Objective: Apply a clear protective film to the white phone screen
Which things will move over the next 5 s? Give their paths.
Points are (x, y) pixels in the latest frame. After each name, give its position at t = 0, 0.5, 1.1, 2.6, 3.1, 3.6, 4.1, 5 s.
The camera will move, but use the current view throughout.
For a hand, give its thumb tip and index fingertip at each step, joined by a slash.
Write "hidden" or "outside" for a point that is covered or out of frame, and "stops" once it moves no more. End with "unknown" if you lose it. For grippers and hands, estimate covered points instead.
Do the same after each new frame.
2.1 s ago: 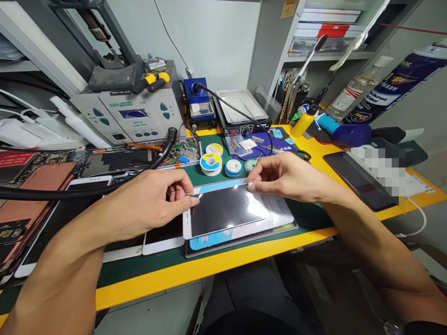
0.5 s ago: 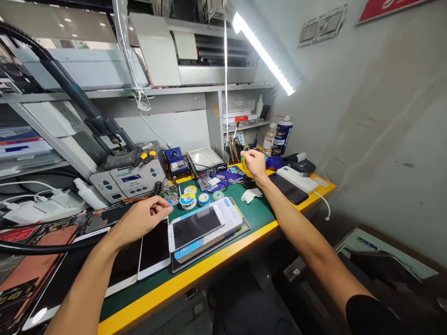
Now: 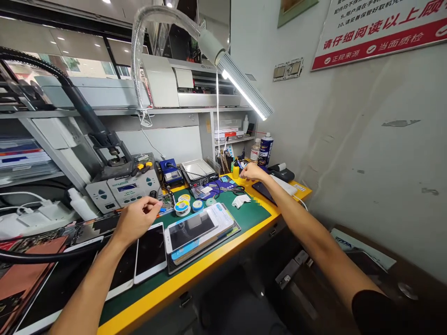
small white squeegee card: (207, 190) (207, 188) (207, 184) (186, 225) (171, 230) (212, 209) (216, 211) (187, 231)
left hand: (162, 204)/(158, 208) (163, 207)/(161, 211) (169, 215)/(166, 218) (160, 238)/(174, 219) (158, 240)/(172, 222) (161, 238)/(174, 217) stops
right hand: (237, 175)/(238, 173) (198, 192)/(198, 186) (203, 186)/(201, 188) (187, 221)/(184, 222) (171, 228)/(174, 231) (203, 207)/(207, 206) (210, 212)/(213, 210) (187, 228)/(187, 230)

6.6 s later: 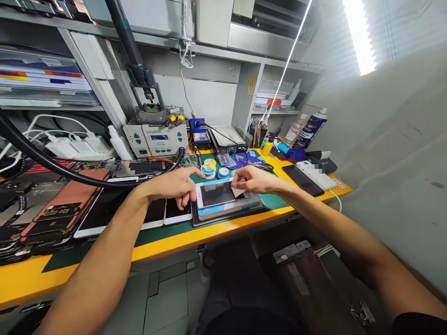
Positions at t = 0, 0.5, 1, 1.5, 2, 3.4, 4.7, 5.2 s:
small white squeegee card: (237, 191) (215, 197) (217, 187) (246, 190) (243, 195) (226, 177) (226, 188) (231, 183)
left hand: (195, 192)/(205, 179) (194, 193)/(205, 179) (196, 193)/(206, 180) (195, 193)/(205, 180) (195, 193)/(205, 179) (195, 192)/(205, 181) (217, 200)/(207, 171) (217, 200)/(206, 171)
right hand: (234, 189)/(236, 189) (216, 195)/(215, 195) (213, 184)/(217, 179) (242, 189)/(246, 186) (238, 191)/(243, 189) (219, 177)/(226, 175) (237, 189)/(228, 191) (239, 186)/(232, 186)

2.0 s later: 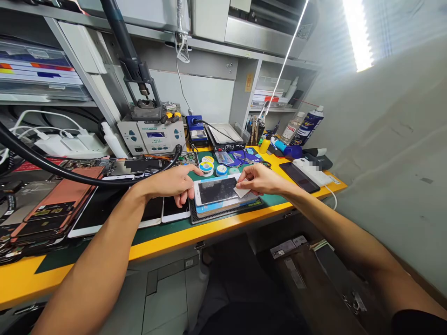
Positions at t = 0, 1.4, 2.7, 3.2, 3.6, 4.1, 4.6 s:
small white squeegee card: (241, 192) (224, 174) (224, 185) (229, 180) (227, 189) (226, 183) (227, 188)
left hand: (193, 191)/(203, 176) (193, 190)/(203, 179) (216, 198)/(205, 169) stops
right hand: (236, 188)/(242, 186) (217, 174)/(225, 172) (235, 187)/(226, 188) (237, 183)/(231, 183) (239, 191)/(227, 191) (237, 186)/(226, 185) (242, 191)/(227, 191)

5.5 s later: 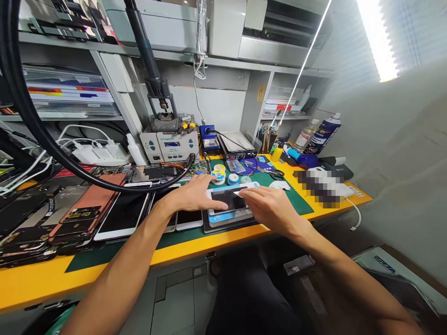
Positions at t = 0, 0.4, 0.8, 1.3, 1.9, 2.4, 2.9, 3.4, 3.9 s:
small white squeegee card: (238, 194) (237, 197) (231, 192) (230, 205) hidden hidden hidden hidden (250, 201)
left hand: (228, 208)/(216, 178) (228, 208)/(217, 177) (228, 208)/(217, 179) (220, 218)/(215, 181) (218, 213)/(215, 182) (218, 213)/(214, 184) (216, 213)/(214, 184) (217, 214)/(214, 187) (236, 198)/(225, 176)
right hand: (248, 197)/(239, 196) (254, 202)/(237, 200) (243, 196)/(233, 196) (244, 208)/(231, 208) (227, 202)/(218, 203) (234, 195)/(225, 195) (229, 209)/(216, 210) (225, 190)/(220, 193) (263, 204)/(253, 203)

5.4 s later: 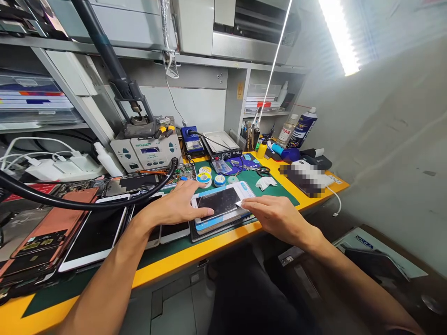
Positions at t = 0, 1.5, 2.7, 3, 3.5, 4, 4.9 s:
small white squeegee card: (240, 204) (241, 191) (242, 198) (241, 199) (226, 208) (201, 218) (241, 194)
left hand: (214, 212)/(207, 186) (223, 230)/(226, 199) (205, 203)/(203, 193) (200, 199)/(204, 190) (197, 202)/(204, 190) (193, 205)/(204, 190) (193, 205)/(202, 188)
right hand: (256, 208)/(242, 208) (238, 188)/(235, 189) (238, 191)/(247, 193) (237, 192)/(248, 194) (225, 198)/(235, 201) (203, 207)/(211, 210) (238, 186)/(248, 189)

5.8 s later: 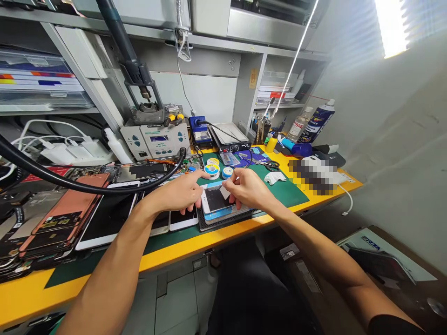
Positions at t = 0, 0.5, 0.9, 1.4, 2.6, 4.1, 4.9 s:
small white squeegee card: (225, 192) (240, 194) (238, 196) (233, 188) (254, 148) hidden hidden
left hand: (201, 196)/(211, 180) (209, 193)/(211, 180) (221, 200)/(226, 199) (217, 203)/(227, 200) (212, 180)/(208, 178) (186, 177)/(181, 182) (208, 195)/(206, 188)
right hand: (224, 184)/(233, 187) (248, 195)/(241, 194) (251, 201)/(239, 197) (244, 189)/(235, 187) (255, 143)/(257, 144) (251, 158)/(258, 166) (250, 183)/(245, 180)

